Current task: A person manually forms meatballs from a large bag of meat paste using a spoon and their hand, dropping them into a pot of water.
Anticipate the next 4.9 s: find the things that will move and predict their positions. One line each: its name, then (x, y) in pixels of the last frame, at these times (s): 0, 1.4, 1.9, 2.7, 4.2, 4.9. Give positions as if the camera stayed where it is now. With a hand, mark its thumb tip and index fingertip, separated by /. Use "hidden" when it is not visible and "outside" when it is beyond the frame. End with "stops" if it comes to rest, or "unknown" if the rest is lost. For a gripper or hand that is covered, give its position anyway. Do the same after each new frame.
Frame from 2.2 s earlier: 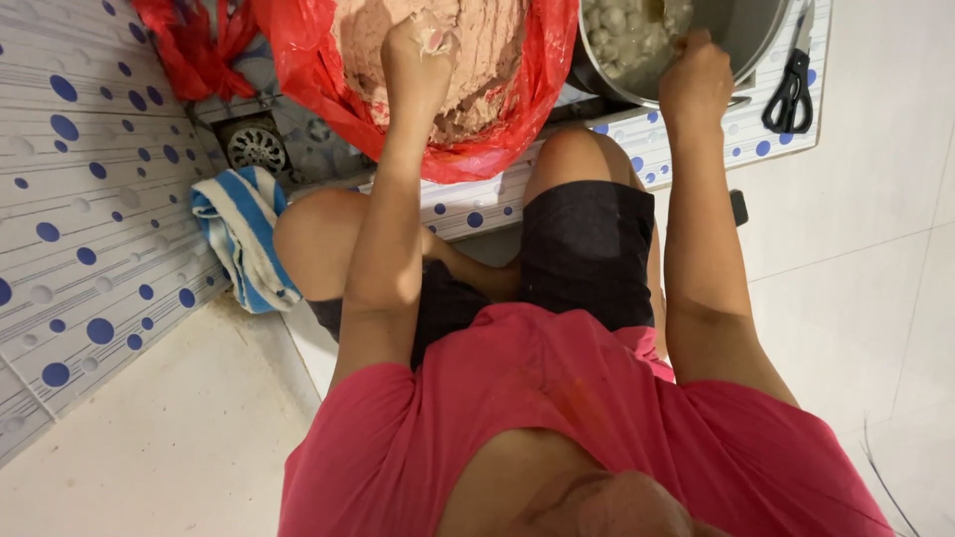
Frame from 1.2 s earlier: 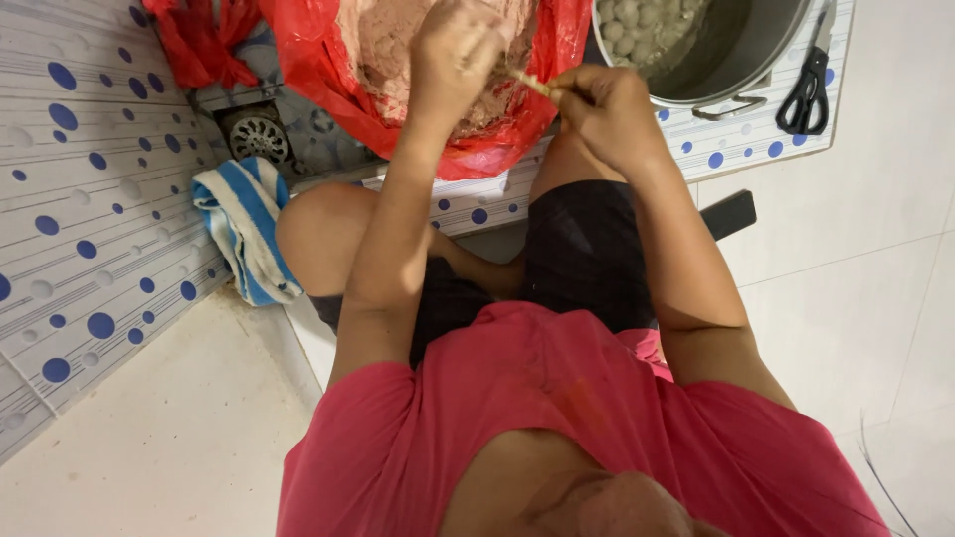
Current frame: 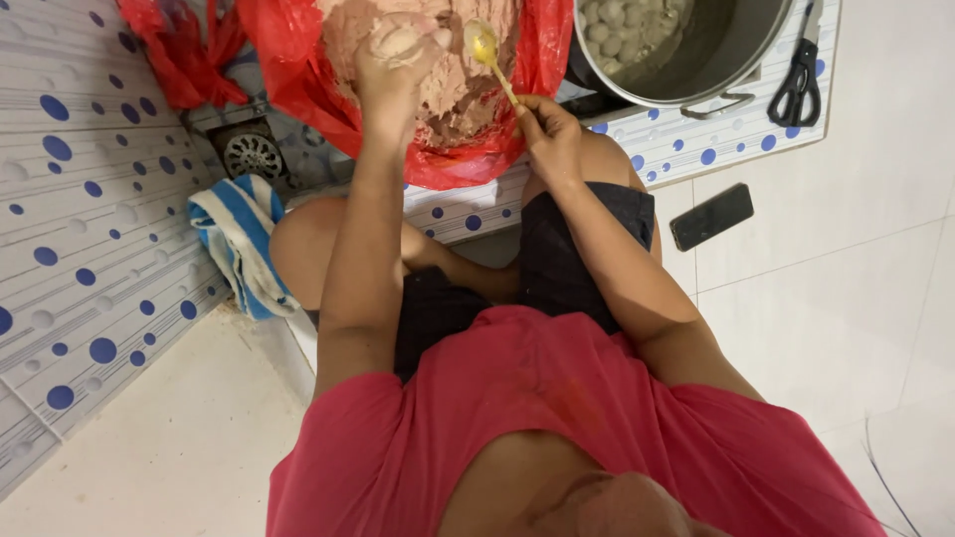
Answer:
gold spoon: (501, 79) (503, 79) (502, 79) (504, 80) (470, 86) (653, 26)
pink meatball: (397, 42) (422, 42) (418, 44) (419, 46) (433, 56) hidden
left hand: (444, 38)/(429, 26) (435, 31)/(442, 36) (462, 43)/(438, 36) (456, 39)/(439, 36) (456, 73)/(454, 55) (431, 65)/(434, 70)
right hand: (520, 106)/(511, 102) (521, 106)/(513, 100) (520, 106)/(511, 101) (521, 106)/(512, 100) (501, 115)/(489, 95) (655, 35)/(647, 29)

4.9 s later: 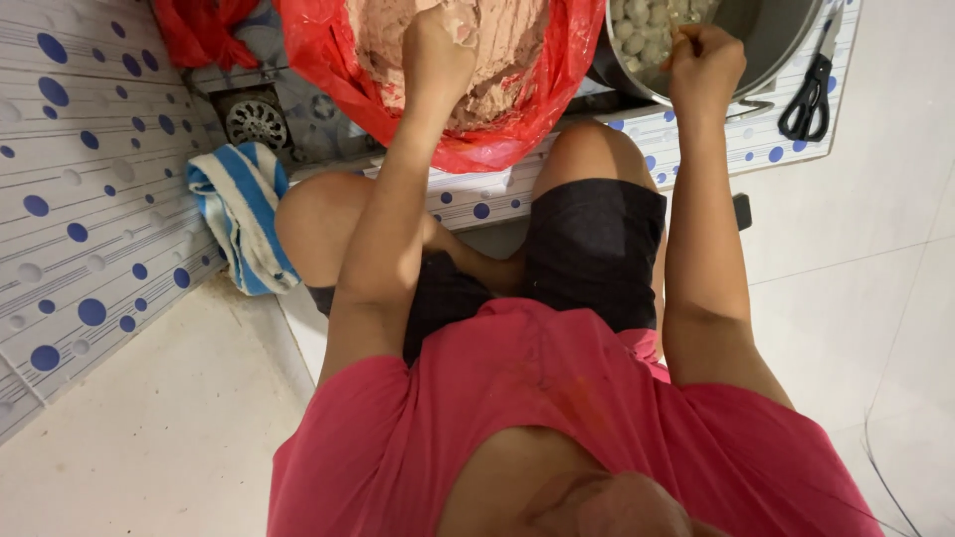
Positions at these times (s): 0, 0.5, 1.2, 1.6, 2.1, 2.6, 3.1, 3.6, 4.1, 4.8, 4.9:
gold spoon: (679, 28) (678, 20) (549, 166) (589, 204) (586, 215) (543, 190) (572, 166) (567, 129) (567, 116) stops
pink meatball: hidden hidden hidden hidden (419, 53) (416, 76) (416, 29) (426, 9) (449, 9) (449, 23) (453, 18)
left hand: (455, 47)/(459, 51) (477, 33)/(471, 38) (535, 120)/(529, 122) (461, 111)/(447, 82) (503, 106)/(464, 122) (483, 105)/(460, 138) (452, 44)/(446, 57) (479, 15)/outside outside/(471, 3) (481, 19)/(467, 11) (494, 21)/(476, 5)
right hand: (680, 38)/(672, 30) (681, 33)/(675, 16) (581, 177)/(564, 175) (617, 220)/(605, 219) (607, 236)/(596, 228) (564, 222)/(553, 214) (588, 196)/(585, 183) (580, 156)/(578, 141) stops

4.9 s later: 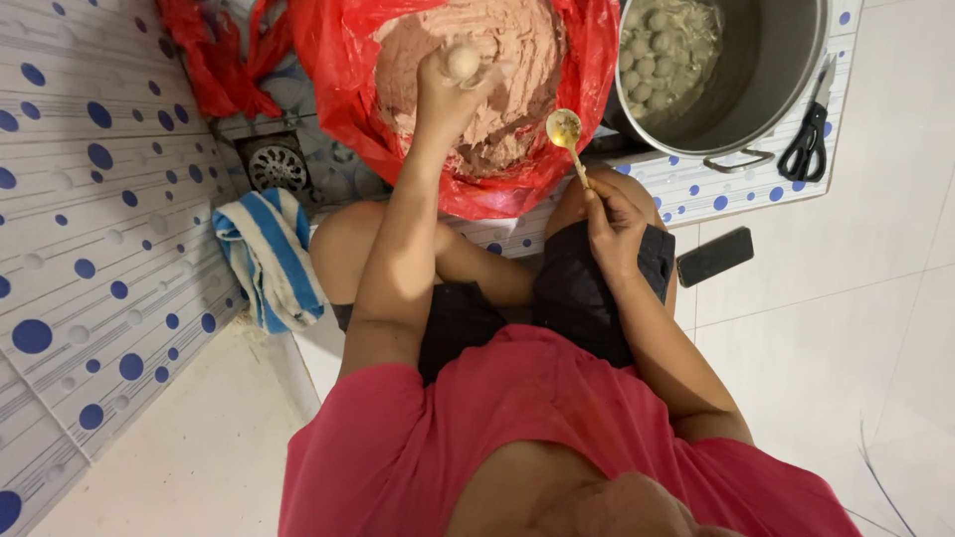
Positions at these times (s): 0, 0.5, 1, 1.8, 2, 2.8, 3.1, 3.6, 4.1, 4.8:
gold spoon: (576, 161) (577, 161) (577, 160) (514, 87) (506, 96) (668, 74) (668, 71) (677, 71) (615, 116) (608, 115)
pink meatball: (463, 61) (467, 65) (465, 67) (461, 72) (464, 68) (593, 56) (644, 52) hidden hidden hidden
left hand: (505, 72)/(488, 57) (503, 70)/(490, 55) (481, 56)/(483, 81) (508, 78)/(493, 76) (496, 81)/(491, 72) (469, 93)/(472, 92) (467, 94)/(476, 86) (498, 72)/(487, 67) (500, 131)/(522, 121) (476, 150)/(480, 162)
right hand: (589, 191)/(587, 179) (588, 192)/(586, 179) (593, 188)/(587, 178) (556, 124)/(541, 100) (547, 136)/(527, 107) (677, 92)/(666, 80) (684, 90)/(671, 82) (676, 99)/(671, 90) (618, 156)/(616, 140) (613, 153)/(610, 135)

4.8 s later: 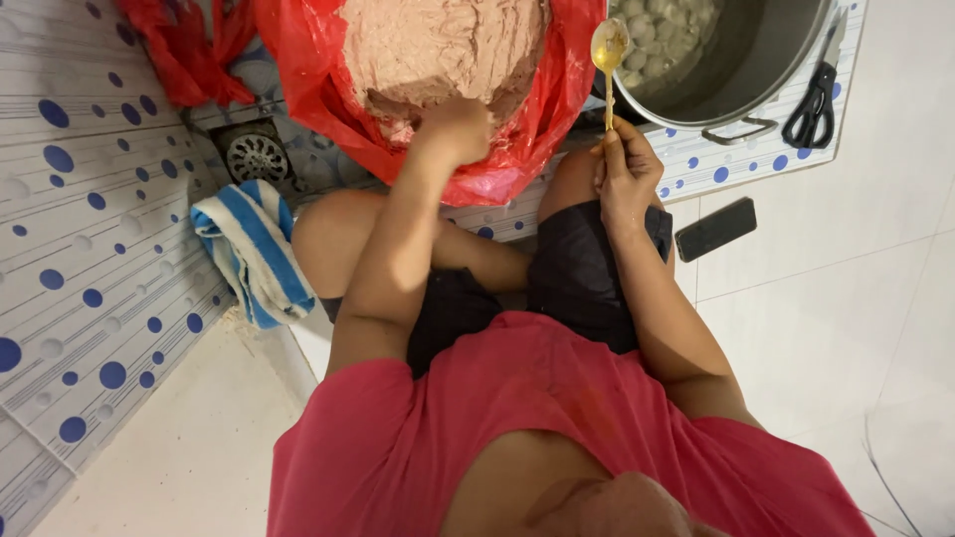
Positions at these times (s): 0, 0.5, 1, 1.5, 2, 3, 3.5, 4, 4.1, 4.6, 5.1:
gold spoon: (609, 91) (609, 89) (609, 87) (607, 91) (606, 91) (602, 91) (604, 95) (540, 166) (542, 170) (542, 135) (531, 164)
left hand: (468, 134)/(474, 147) (499, 101)/(517, 90) (504, 102)/(530, 59) (528, 110)/(529, 102) (513, 124)/(517, 121) (509, 145)/(496, 134) (502, 144)/(489, 121) (462, 117)/(454, 82) (460, 110)/(449, 68) (464, 95)/(431, 39) (464, 62)/(466, 46)
right hand: (614, 133)/(611, 113) (614, 130)/(610, 111) (614, 131)/(610, 113) (613, 129)/(608, 111) (612, 129)/(607, 112) (610, 131)/(606, 117) (611, 134)/(606, 120) (587, 201)/(571, 180) (595, 214)/(581, 195) (582, 189)/(569, 161) (583, 193)/(568, 185)

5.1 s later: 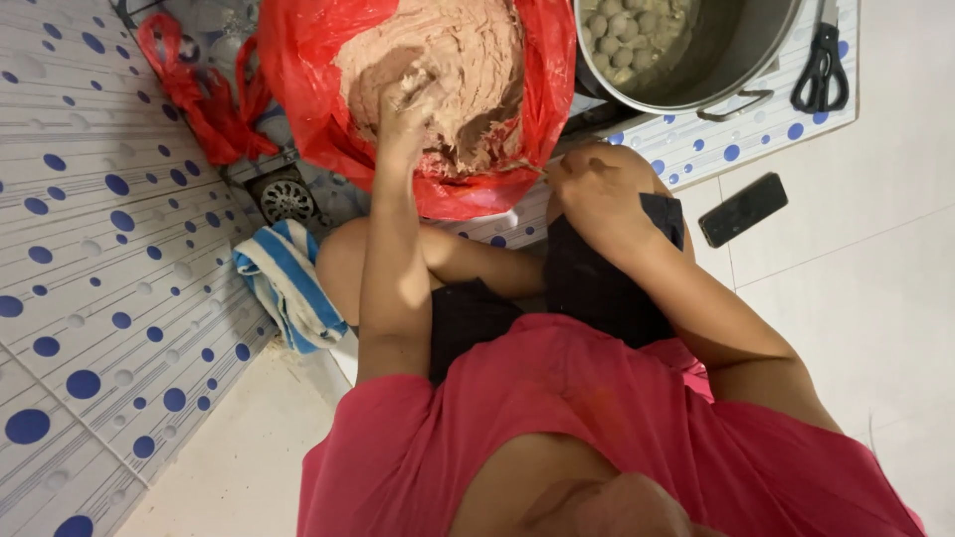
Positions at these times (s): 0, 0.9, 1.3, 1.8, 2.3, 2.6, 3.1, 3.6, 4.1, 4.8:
gold spoon: (525, 164) (543, 107) stops
pink meatball: hidden (405, 66) (418, 68) (433, 70) (435, 72) (436, 74) (438, 76) (446, 68) (436, 71) (442, 75)
left hand: (447, 81)/(448, 67) (451, 63)/(428, 59) (441, 67)/(442, 74) (467, 72)/(456, 66) (447, 58)/(443, 87) (466, 60)/(465, 50) (472, 78)/(439, 66) (475, 83)/(442, 59) (475, 72)/(463, 80) (477, 74)/(456, 61)
right hand: (580, 184)/(564, 179) (568, 141)/(561, 126) stops

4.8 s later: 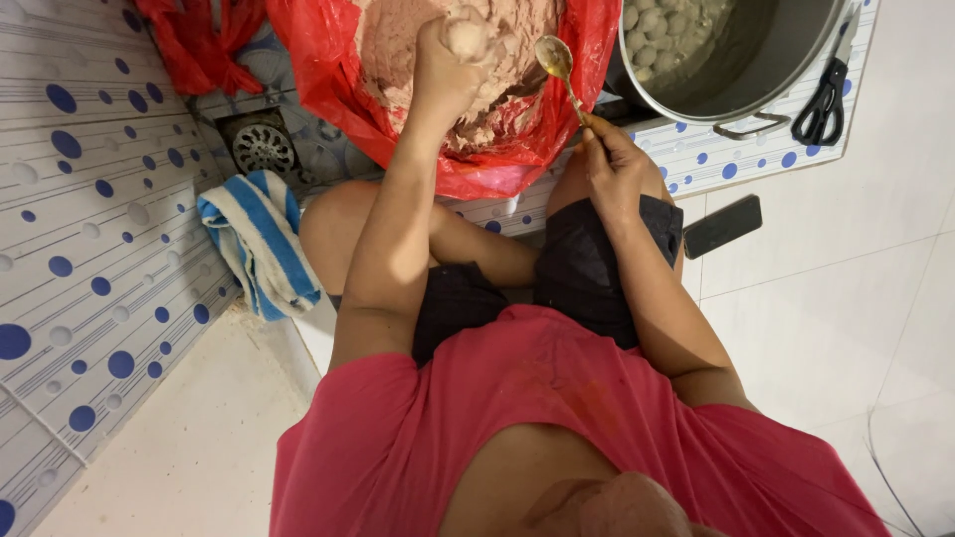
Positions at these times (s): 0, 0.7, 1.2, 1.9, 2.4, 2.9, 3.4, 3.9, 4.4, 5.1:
gold spoon: (570, 91) (584, 91) (590, 84) (535, 52) (502, 67) (595, 57) (683, 21) (667, 71) (603, 126) (609, 133)
pink meatball: (466, 39) (468, 29) (466, 24) (466, 37) (467, 37) (569, 15) (662, 17) hidden hidden hidden
left hand: (505, 46)/(485, 26) (512, 45)/(493, 6) (513, 38)/(492, 17) (510, 42)/(484, 21) (480, 53)/(479, 50) (481, 21)/(470, 15) (476, 47)/outside (445, 73)/(440, 22) (502, 80)/(490, 55) (515, 126)/(499, 70)
right hand: (588, 132)/(584, 113) (601, 132)/(594, 115) (608, 127)/(602, 109) (577, 97)/(563, 69) (545, 109)/(528, 82) (621, 103)/(609, 86) (697, 37)/(685, 25) (676, 115)/(666, 120) (614, 160)/(608, 139) (621, 164)/(612, 144)

